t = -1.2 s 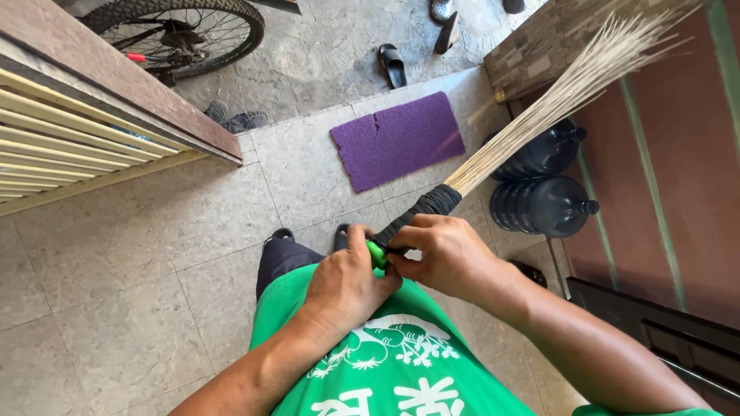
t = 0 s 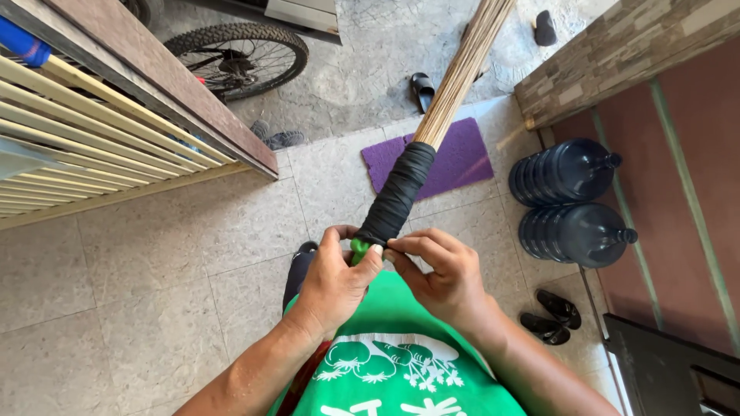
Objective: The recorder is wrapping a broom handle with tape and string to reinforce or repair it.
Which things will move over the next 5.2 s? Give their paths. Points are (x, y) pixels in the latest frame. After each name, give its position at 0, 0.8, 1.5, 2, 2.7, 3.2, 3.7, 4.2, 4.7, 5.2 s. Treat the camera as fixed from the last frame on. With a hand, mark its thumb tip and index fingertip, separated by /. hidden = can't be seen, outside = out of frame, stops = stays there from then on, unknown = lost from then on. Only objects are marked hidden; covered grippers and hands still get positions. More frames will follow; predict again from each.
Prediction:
stick broom with black wrapping: (401, 188) (407, 204) (400, 193) (395, 200) (406, 198) (402, 194) (400, 188) (394, 196) (383, 194) (387, 180)
left hand: (379, 251)/(363, 238) (383, 265)/(359, 245) (369, 235)/(365, 245) (361, 240)/(358, 248) (368, 262)/(363, 255) (369, 260)/(362, 251) (362, 244)/(356, 252) (363, 247)/(352, 256) (360, 241)/(347, 244) (369, 233)/(351, 224)
right hand: (396, 255)/(399, 242) (402, 261)/(405, 252) (392, 250)/(394, 239) (381, 263)/(389, 247) (387, 266)/(387, 249) (392, 248)/(395, 244) (381, 234)/(383, 225) (374, 265)/(381, 241) (377, 265)/(377, 253) (375, 248)/(388, 243)

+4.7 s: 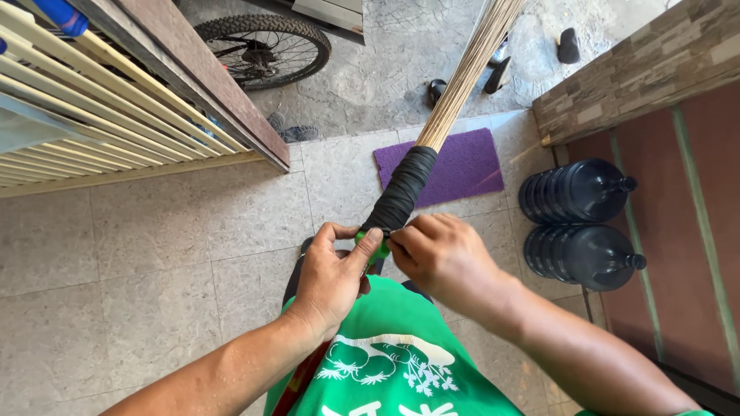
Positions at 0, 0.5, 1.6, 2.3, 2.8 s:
stick broom with black wrapping: (404, 188) (408, 175) (427, 189) stops
left hand: (378, 233)/(363, 237) (388, 226)/(368, 217) (372, 224)/(389, 232) (373, 222)/(384, 236) (364, 218)/(388, 236)
right hand: (392, 258)/(393, 247) (391, 242)/(404, 239) (430, 248)/(442, 222) (407, 271)/(429, 237) (401, 270)/(420, 254)

